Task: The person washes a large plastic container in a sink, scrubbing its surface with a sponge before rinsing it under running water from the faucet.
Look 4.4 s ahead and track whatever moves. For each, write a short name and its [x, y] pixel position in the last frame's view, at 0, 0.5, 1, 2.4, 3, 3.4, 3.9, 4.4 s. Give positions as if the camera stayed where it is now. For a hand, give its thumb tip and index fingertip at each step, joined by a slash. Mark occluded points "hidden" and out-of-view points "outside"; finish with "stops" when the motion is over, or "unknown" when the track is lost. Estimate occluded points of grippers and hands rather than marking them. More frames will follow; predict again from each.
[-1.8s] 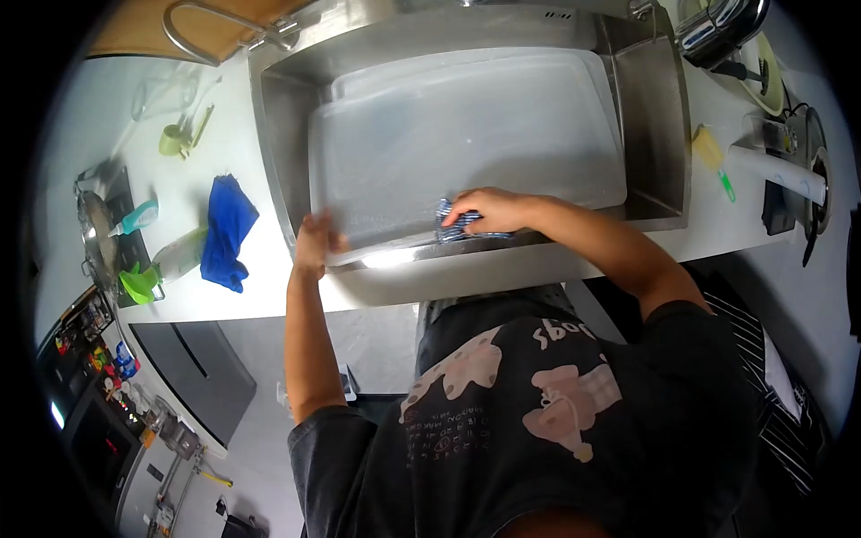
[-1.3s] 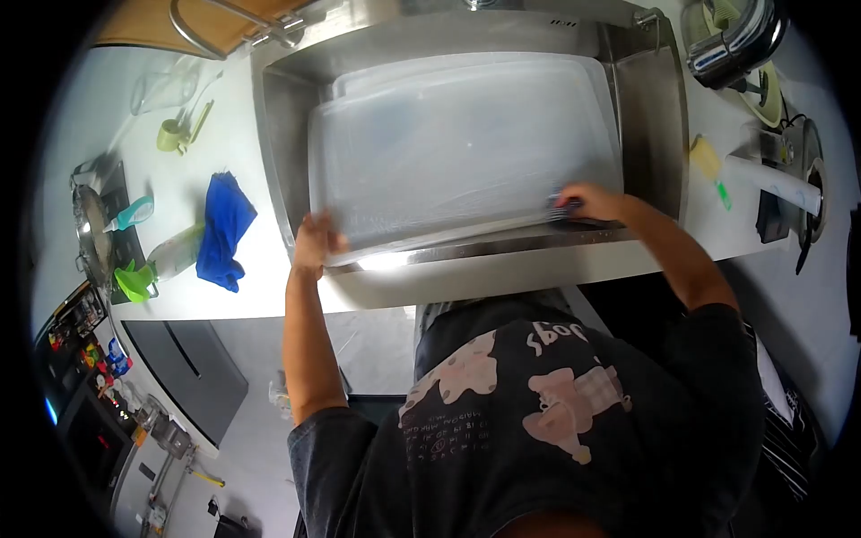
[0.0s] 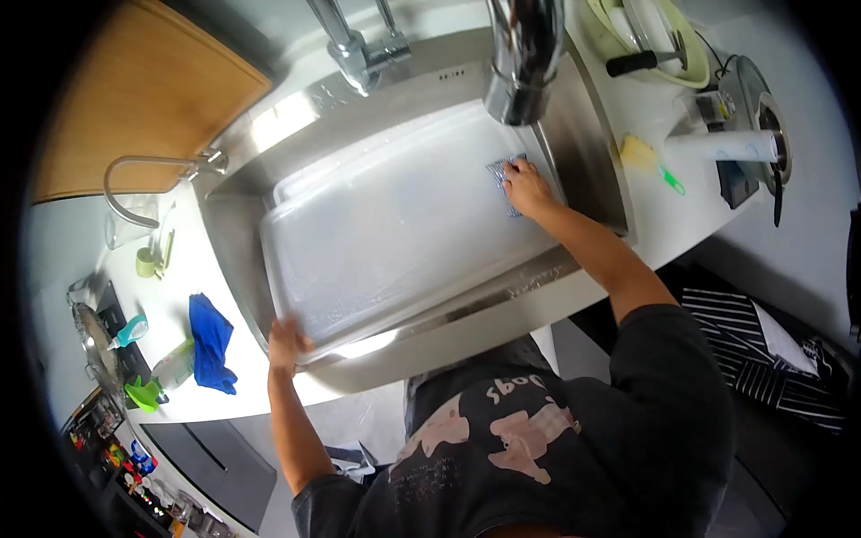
translucent plastic container lid: [401, 226] [404, 225] [416, 233] [417, 236] [389, 240] [366, 257] [385, 273] [401, 263]
blue-and-white striped scrubbing cloth: [507, 179] [501, 159] hidden [423, 146] [349, 176] [275, 268] [299, 346] [389, 343]
left hand: [286, 318]/[297, 322] [292, 318]/[290, 317] [294, 317]/[289, 314] [298, 318]/[289, 312] [299, 322]/[291, 317] [276, 314]/[295, 313] [278, 311]/[297, 313] [295, 305]/[293, 304]
right hand: [502, 184]/[502, 167] [502, 182]/[499, 160] [536, 131]/[539, 126] [410, 153]/[409, 147] [352, 192]/[341, 178] [286, 281]/[273, 276] [313, 352]/[291, 346] [417, 346]/[388, 352]

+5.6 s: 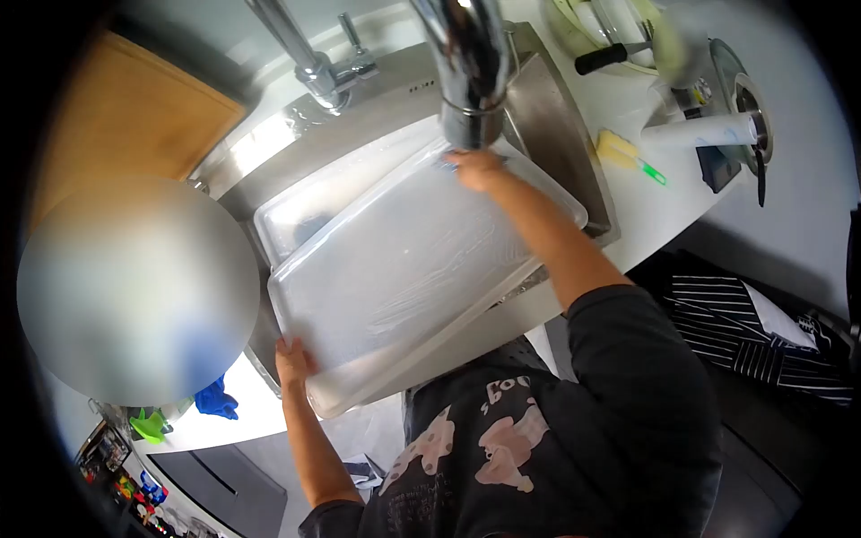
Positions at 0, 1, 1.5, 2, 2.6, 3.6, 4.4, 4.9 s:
translucent plastic container lid: [414, 265] [419, 282] [396, 293] [437, 206] [416, 204] [395, 232] [394, 245] [379, 251]
blue-and-white striped scrubbing cloth: [460, 161] [484, 320] [421, 207] [341, 255] [439, 118] [496, 112] [439, 183] [432, 172]
left hand: [298, 338]/[294, 335] [296, 334]/[298, 329] [275, 339]/[281, 330] [260, 248]/[251, 262] [247, 244]/[242, 258] [244, 259]/[232, 280] [337, 186]/[325, 215] [333, 177]/[318, 224]
right hand: [461, 168]/[446, 157] [484, 335]/[463, 322] [423, 222]/[391, 203] [344, 278]/[319, 253] [441, 155]/[430, 120] [492, 128]/[489, 108] [441, 180]/[429, 158] [437, 185]/[425, 165]

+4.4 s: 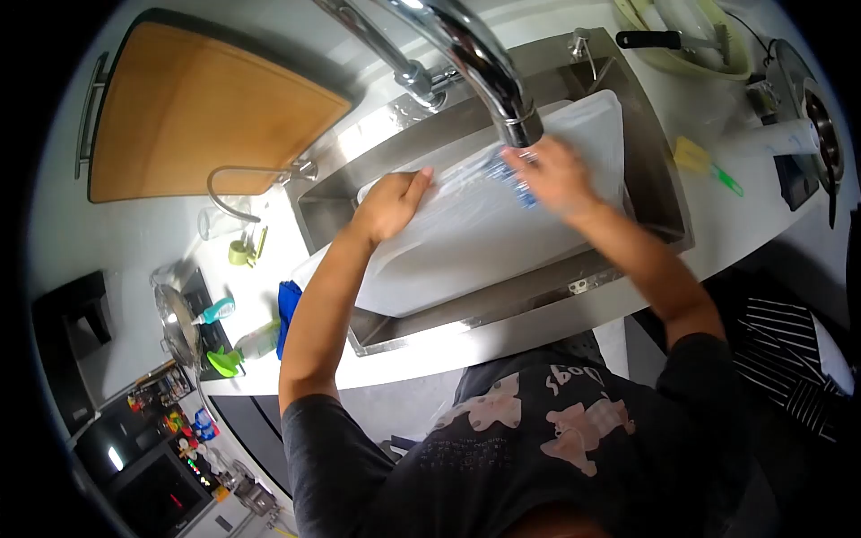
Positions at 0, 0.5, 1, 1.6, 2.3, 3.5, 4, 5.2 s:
translucent plastic container lid: [478, 226] [465, 230] [499, 222] [515, 219] [503, 206] [435, 230] [439, 229] [456, 228]
blue-and-white striped scrubbing cloth: [519, 176] [513, 166] [572, 144] [507, 177] [570, 145] [361, 264] [355, 264] [533, 286]
left hand: [431, 173]/[421, 196] [429, 165]/[415, 203] [459, 185]/[436, 202] [458, 197]/[431, 211] [443, 182]/[426, 199] [332, 219]/[340, 243] [329, 210]/[346, 229] [393, 321]/[385, 314]
right hand: [521, 174]/[510, 154] [518, 178]/[507, 160] [577, 147]/[574, 132] [518, 196]/[514, 184] [564, 159]/[565, 140] [364, 253]/[351, 246] [355, 251]/[346, 242] [549, 296]/[548, 294]

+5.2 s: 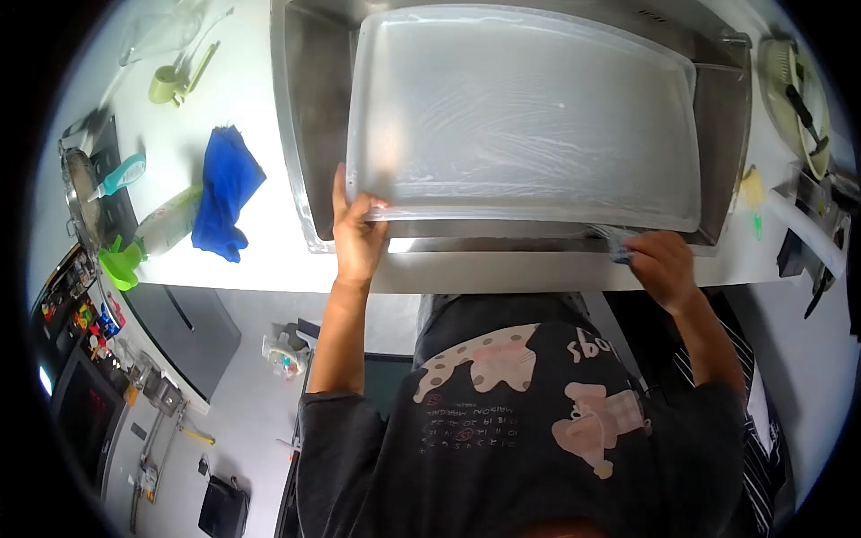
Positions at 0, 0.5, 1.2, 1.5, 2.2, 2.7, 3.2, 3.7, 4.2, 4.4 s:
translucent plastic container lid: [531, 118] [521, 114] [506, 126] [504, 128] [503, 128] [519, 129] [514, 124] [534, 131] [541, 126] [542, 126]
blue-and-white striped scrubbing cloth: [619, 242] [482, 174] [484, 194] [464, 197] [464, 199] [532, 207] [475, 198] [628, 202] [582, 200] [515, 199]
left hand: [385, 215]/[381, 205] [392, 195]/[381, 177] [388, 185]/[379, 193] [387, 187]/[377, 195] [390, 188]/[380, 191] [389, 182]/[379, 183] [384, 177]/[381, 192] [390, 180]/[377, 179] stops
right hand: [633, 263]/[639, 262] [490, 180]/[463, 148] [477, 199]/[482, 185] [468, 206]/[464, 194] [473, 205]/[461, 194] [529, 209]/[522, 196] [475, 208]/[462, 204] [627, 213]/[615, 205] [584, 208]/[565, 202] [527, 207]/[511, 205]

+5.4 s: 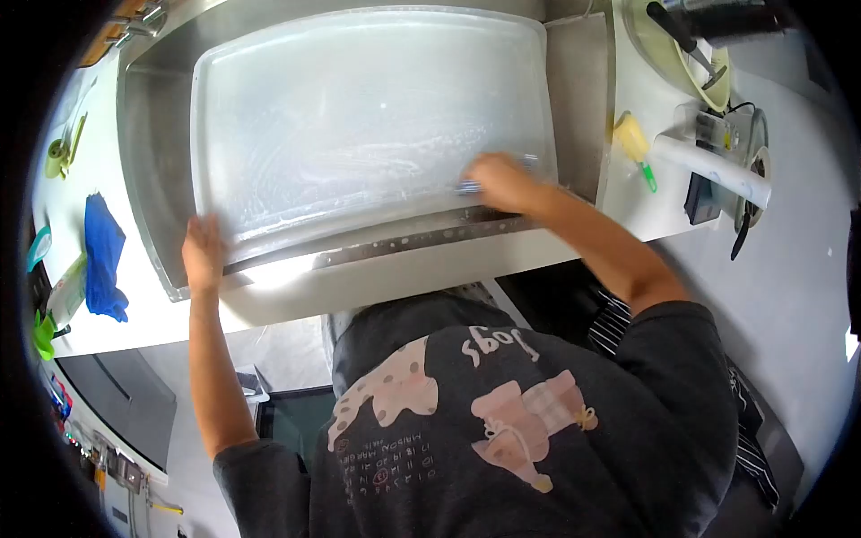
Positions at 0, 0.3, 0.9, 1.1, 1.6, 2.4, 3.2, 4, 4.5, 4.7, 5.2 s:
translucent plastic container lid: [374, 118] [372, 116] [375, 117] [373, 117] [375, 118] [377, 122] [370, 121] [371, 119] [373, 118] [374, 118] [312, 129]
blue-and-white striped scrubbing cloth: [479, 180] [531, 174] [411, 184] [546, 174] [455, 181] [517, 177] [545, 176] [538, 176] [486, 184] [571, 179] [566, 189]
left hand: [212, 214]/[203, 217] [210, 217]/[203, 217] [208, 214]/[202, 223] [209, 215]/[203, 223] [213, 216]/[206, 226] [210, 215]/[200, 220] [209, 216]/[198, 218] [207, 218]/[200, 220] [210, 213]/[206, 218] [211, 211]/[208, 219] [152, 284]/[155, 284]
right hand: [482, 193]/[467, 186] [522, 186]/[516, 181] [401, 198]/[391, 199] [527, 188]/[514, 182] [447, 191]/[427, 189] [496, 190]/[490, 189] [527, 180]/[524, 177] [529, 184]/[523, 177] [472, 190]/[470, 187] [544, 175]/[541, 170] [555, 172]/[552, 164]

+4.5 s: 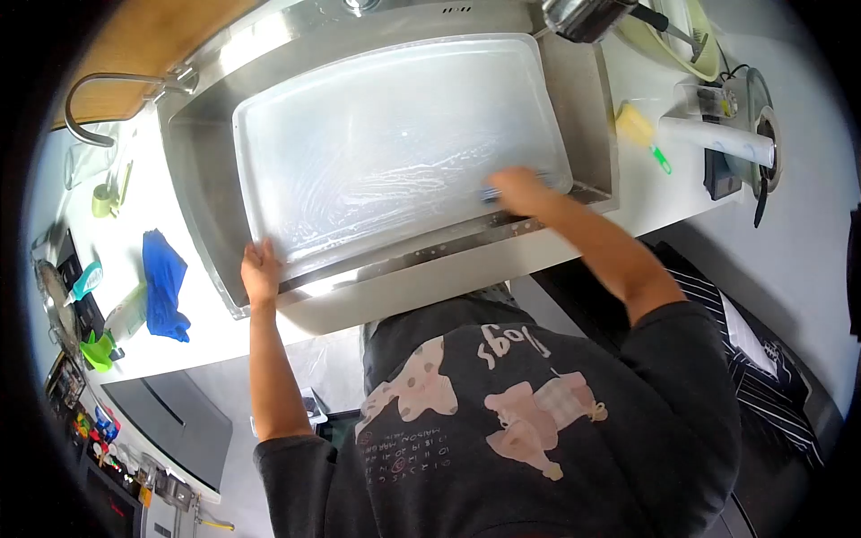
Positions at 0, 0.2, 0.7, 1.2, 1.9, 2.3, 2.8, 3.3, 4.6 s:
translucent plastic container lid: [401, 145] [402, 146] [351, 161] [343, 180] [411, 249] [418, 180] [398, 162] [379, 152] [431, 143]
blue-and-white striped scrubbing cloth: [509, 190] [586, 174] [578, 182] [582, 196] [676, 187] [645, 125] [630, 98] [616, 85] [645, 141]
left hand: [267, 239]/[263, 245] [268, 238]/[265, 245] [219, 301]/[221, 301] [220, 356]/[200, 337] [163, 307]/[195, 316] [155, 169]/[182, 208] [193, 178]/[199, 188] [181, 149]/[191, 146] [135, 230]/[147, 197]
right hand: [497, 197]/[495, 195] [561, 175]/[558, 170] [563, 169]/[562, 162] [577, 183]/[576, 173] [680, 165]/[658, 164] [652, 105]/[637, 117] [641, 89]/[625, 87] [633, 70]/[616, 65] [668, 132]/[653, 112]

